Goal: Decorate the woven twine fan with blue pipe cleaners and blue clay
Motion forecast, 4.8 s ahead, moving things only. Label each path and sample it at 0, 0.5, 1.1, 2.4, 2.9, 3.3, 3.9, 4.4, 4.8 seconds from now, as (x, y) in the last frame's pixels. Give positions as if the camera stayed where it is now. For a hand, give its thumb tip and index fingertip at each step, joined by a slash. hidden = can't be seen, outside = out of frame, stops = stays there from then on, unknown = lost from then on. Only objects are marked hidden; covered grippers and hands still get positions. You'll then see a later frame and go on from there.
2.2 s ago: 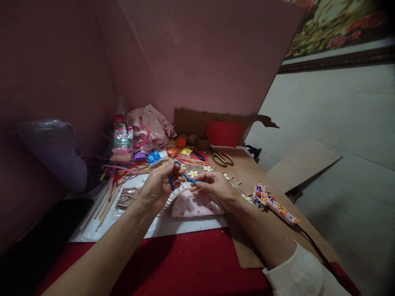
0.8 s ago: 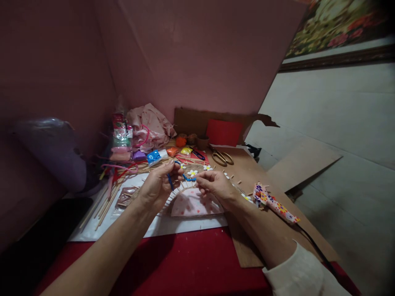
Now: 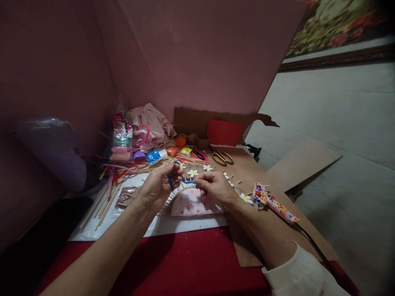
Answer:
right hand: (192, 179)/(195, 185) (194, 179)/(196, 181) (193, 177)/(195, 180) (194, 182)/(198, 180) (194, 180)/(197, 180) (194, 177)/(197, 184) (194, 179)/(198, 183) (194, 177)/(196, 181) (197, 172)/(197, 179)

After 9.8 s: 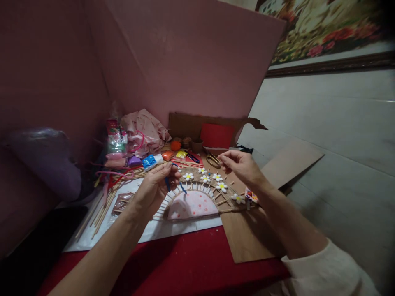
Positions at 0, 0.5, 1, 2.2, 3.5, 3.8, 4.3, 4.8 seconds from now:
thin blue clay strip: (175, 168) (174, 165) (174, 166) (148, 166) (108, 166) stops
floral patterned hot glue gun: (252, 197) (260, 195) (262, 196) (183, 200) (129, 201) (128, 201) (127, 201) (123, 200)
left hand: (172, 165)/(176, 169) (170, 163)/(175, 166) (170, 164)/(174, 166) (150, 154)/(152, 160) (104, 139)/(109, 148) stops
right hand: (221, 158)/(219, 161) (263, 207)/(260, 191) (261, 199)/(258, 193) (182, 216)/(198, 227) (134, 210)/(149, 212) (133, 210)/(148, 212) (132, 212)/(143, 215) (129, 208)/(140, 210)

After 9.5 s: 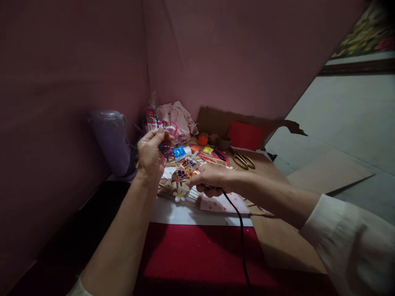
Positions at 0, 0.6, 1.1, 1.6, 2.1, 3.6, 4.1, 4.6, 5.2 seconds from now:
floral patterned hot glue gun: (187, 171) (187, 173) (187, 174) (189, 173) (193, 174) (195, 173) (198, 175) (204, 171) (202, 171)
right hand: (186, 185)/(198, 183) (188, 187)/(197, 184) (187, 187)/(197, 186) (190, 187)/(200, 186) (193, 187)/(203, 187) (195, 187)/(205, 188) (197, 187)/(207, 188) (201, 182)/(211, 182) (200, 183)/(210, 185)

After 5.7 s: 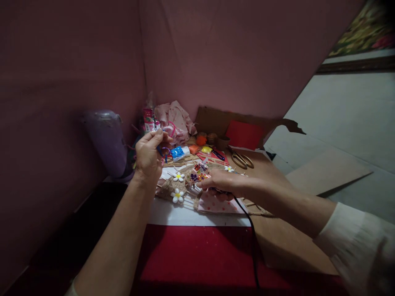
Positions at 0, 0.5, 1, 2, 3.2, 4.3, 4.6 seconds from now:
floral patterned hot glue gun: (199, 174) (202, 171) (201, 168) (201, 169) (199, 164) (197, 159) (197, 159)
right hand: (196, 186)/(207, 189) (199, 182)/(209, 185) (197, 180)/(208, 183) (196, 179)/(206, 183) (193, 174)/(204, 176) (190, 170)/(202, 173) (190, 168)/(202, 171)

